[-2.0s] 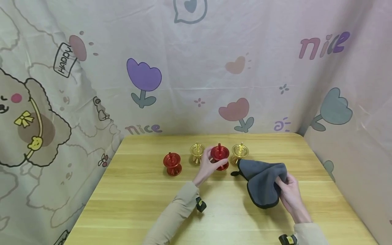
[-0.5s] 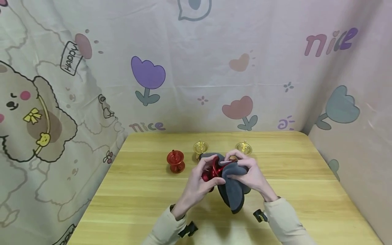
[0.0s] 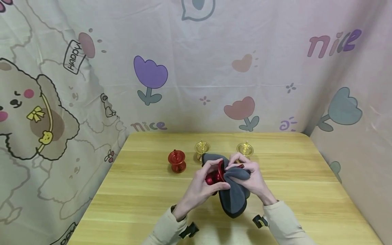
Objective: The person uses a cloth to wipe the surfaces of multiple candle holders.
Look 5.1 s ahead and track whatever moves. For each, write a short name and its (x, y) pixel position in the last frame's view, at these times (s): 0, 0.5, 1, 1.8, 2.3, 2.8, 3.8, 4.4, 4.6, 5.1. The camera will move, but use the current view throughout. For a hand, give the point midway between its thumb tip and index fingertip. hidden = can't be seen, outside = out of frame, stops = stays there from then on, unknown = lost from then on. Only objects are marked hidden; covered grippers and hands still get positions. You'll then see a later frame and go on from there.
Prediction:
left hand: (224, 174) (224, 177) (221, 176) (224, 179) (224, 179) (226, 178) (216, 172) (219, 172) (222, 177) (217, 182)
right hand: (224, 175) (230, 173) (222, 178) (227, 178) (224, 179) (226, 180) (224, 186) (228, 181) (230, 179) (232, 178)

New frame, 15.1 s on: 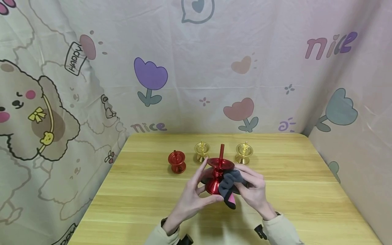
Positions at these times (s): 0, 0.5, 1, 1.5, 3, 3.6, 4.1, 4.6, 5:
red candle holder: (218, 175) (219, 176) (217, 171) (214, 168) (213, 171) (211, 167) stops
left hand: (212, 178) (211, 178) (207, 174) (204, 171) (209, 177) stops
right hand: (228, 177) (229, 176) (227, 176) (222, 183) (224, 178) stops

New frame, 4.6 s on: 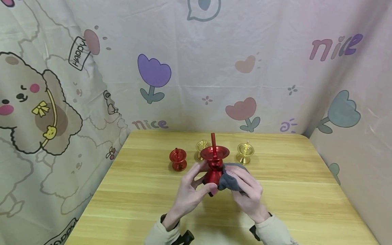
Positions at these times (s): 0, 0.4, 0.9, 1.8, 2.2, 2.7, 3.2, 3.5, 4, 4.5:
red candle holder: (215, 166) (215, 166) (215, 167) (214, 166) (213, 168) (212, 169) (213, 167) (212, 166) (215, 158) (222, 153)
gray and pink cloth: (231, 179) (231, 178) (232, 182) (230, 179) (229, 182) (230, 180) (230, 182) (229, 182) (242, 187) (249, 190)
left hand: (211, 172) (212, 173) (211, 173) (212, 172) (212, 174) (213, 176) (210, 172) (210, 171) (213, 164) (219, 158)
right hand: (224, 178) (225, 177) (226, 177) (224, 176) (223, 178) (221, 182) (222, 179) (221, 179) (244, 181) (253, 183)

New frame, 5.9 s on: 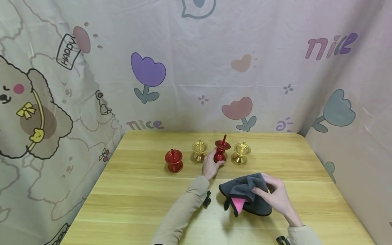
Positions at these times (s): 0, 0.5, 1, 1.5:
gray and pink cloth: (246, 193) (246, 193) (245, 185) (244, 188)
left hand: (218, 155) (214, 157) (205, 168) (193, 154)
right hand: (249, 187) (250, 186) (250, 179) (250, 179)

